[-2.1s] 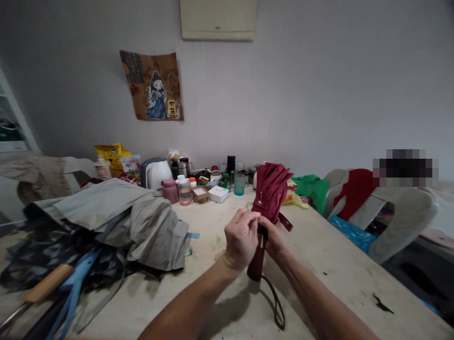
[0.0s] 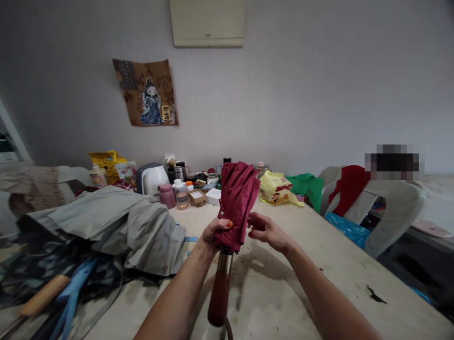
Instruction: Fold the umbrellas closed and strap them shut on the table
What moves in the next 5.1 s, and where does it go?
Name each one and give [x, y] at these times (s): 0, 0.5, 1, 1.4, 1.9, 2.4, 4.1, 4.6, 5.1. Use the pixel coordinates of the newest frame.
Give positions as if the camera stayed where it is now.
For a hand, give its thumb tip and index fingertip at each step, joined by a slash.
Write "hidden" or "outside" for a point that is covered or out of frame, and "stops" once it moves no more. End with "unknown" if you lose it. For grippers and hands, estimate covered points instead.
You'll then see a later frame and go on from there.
maroon folding umbrella: [234, 219] [233, 218] [236, 211] [238, 211] [242, 211] [244, 208] [295, 219] [305, 228] [305, 228]
grey umbrella with wooden handle: [115, 227] [115, 227] [115, 227] [115, 227] [115, 227] [115, 227] [115, 227] [133, 221] [215, 146]
left hand: [231, 225]/[240, 222] [228, 219]/[235, 222] [245, 223]/[236, 210] [247, 223]/[235, 209] [246, 224]/[236, 207] [240, 227]/[234, 203] [136, 241]/[141, 230] [95, 242]/[93, 248] [227, 186]/[223, 197]
right hand: [249, 234]/[243, 219] [268, 208]/[277, 220] [249, 224]/[253, 235] [248, 223]/[251, 235] [251, 225]/[252, 235] [251, 225]/[254, 237] [292, 235]/[291, 228] [254, 246]/[250, 233] [250, 201]/[243, 210]

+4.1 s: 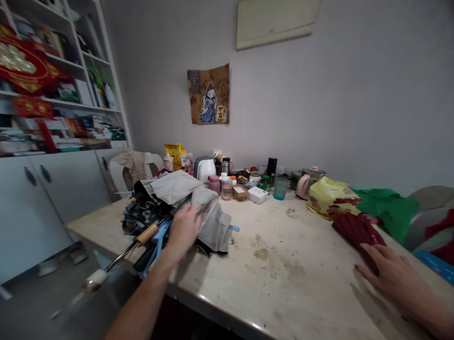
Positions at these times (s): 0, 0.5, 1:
maroon folding umbrella: [367, 242] [383, 257] [383, 257]
grey umbrella with wooden handle: [188, 203] [199, 199] [279, 143]
left hand: [198, 216]/[201, 208] [176, 208]/[173, 212] [288, 185]/[280, 195]
right hand: [356, 260]/[354, 251] [305, 254]/[299, 240] [315, 204]/[301, 212]

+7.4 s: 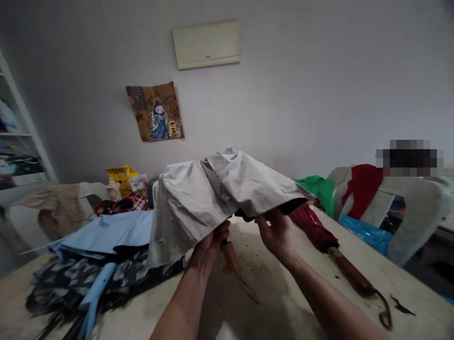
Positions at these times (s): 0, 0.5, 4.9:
grey umbrella with wooden handle: [219, 196] [229, 198] hidden
left hand: [223, 217]/[222, 216] [229, 216]/[235, 223] unknown
right hand: [256, 211]/[255, 215] [295, 190]/[311, 176] unknown

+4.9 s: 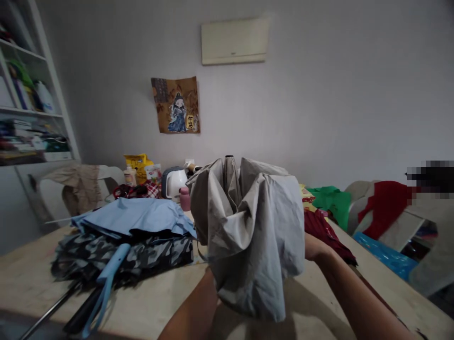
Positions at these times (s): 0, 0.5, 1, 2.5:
grey umbrella with wooden handle: hidden hidden [289, 199] [286, 208]

